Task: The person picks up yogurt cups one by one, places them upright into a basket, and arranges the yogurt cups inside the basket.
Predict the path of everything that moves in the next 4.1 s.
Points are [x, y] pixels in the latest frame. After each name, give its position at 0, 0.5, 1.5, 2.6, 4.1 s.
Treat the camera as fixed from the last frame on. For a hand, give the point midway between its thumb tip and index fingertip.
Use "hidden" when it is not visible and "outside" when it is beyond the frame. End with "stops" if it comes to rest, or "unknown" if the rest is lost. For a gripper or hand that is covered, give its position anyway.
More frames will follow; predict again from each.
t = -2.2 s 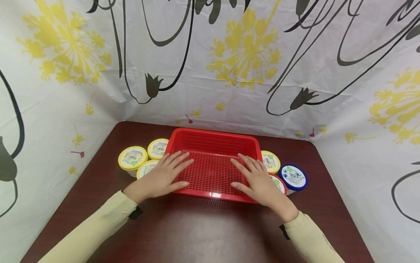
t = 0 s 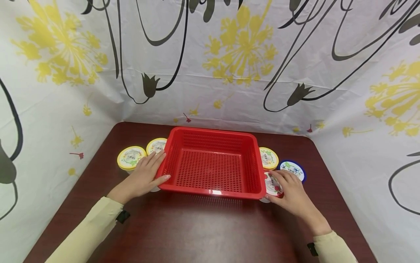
yogurt cup with red lid: [272, 185] [276, 187] [280, 184] [283, 176] [268, 162]
right hand: [271, 185] [278, 188] [283, 183] [288, 173] [273, 161]

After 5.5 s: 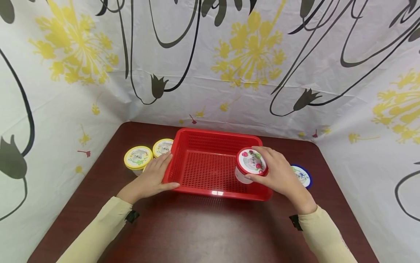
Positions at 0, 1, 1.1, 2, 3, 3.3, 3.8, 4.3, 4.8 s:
yogurt cup with red lid: [251, 164] [229, 162] [227, 161] [210, 163] [198, 170] [196, 170] [194, 171] [190, 171] [189, 171]
right hand: [254, 162] [231, 161] [229, 161] [213, 164] [200, 171] [198, 171] [195, 172] [192, 172] [191, 172]

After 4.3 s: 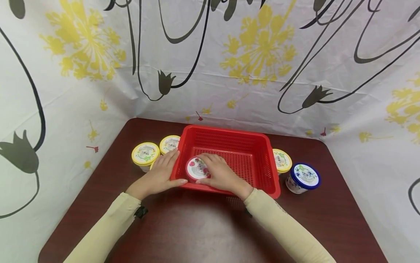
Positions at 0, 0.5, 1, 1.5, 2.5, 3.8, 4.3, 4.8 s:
right hand: [199, 169] [198, 169] [199, 169] [203, 168] [229, 161] [258, 157] [273, 157] [277, 159]

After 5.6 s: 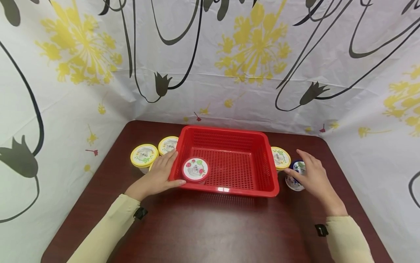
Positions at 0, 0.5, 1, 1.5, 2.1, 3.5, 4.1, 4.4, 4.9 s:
yogurt cup with blue lid: [299, 175] [299, 175] [300, 174] [300, 174] [301, 174] [310, 160] [305, 155] [296, 153] [284, 150]
right hand: [295, 160] [300, 163] [301, 167] [302, 169] [304, 170] [315, 154] [308, 149] [298, 147] [284, 144]

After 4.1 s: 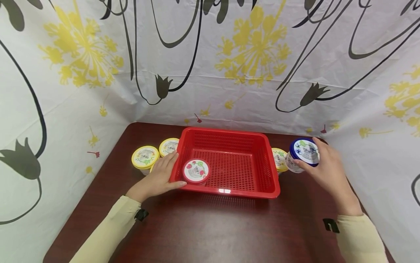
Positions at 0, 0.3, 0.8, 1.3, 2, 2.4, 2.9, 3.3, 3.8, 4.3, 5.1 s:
yogurt cup with blue lid: [303, 155] [294, 153] [280, 149] [268, 148] [249, 152] [244, 153] [238, 155] [233, 158] [228, 163] [224, 169] [224, 171]
right hand: [308, 150] [299, 148] [285, 145] [272, 145] [252, 150] [246, 151] [240, 152] [235, 156] [228, 163] [225, 169] [225, 172]

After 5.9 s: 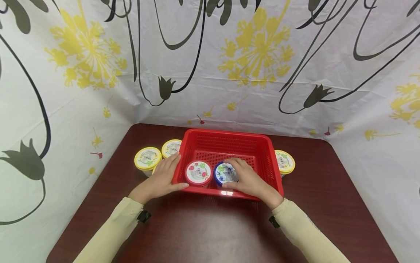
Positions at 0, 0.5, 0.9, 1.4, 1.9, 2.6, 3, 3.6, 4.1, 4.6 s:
right hand: [227, 174] [227, 175] [227, 174] [236, 162] [245, 157] [266, 148] [275, 147] [286, 152] [286, 157] [286, 161]

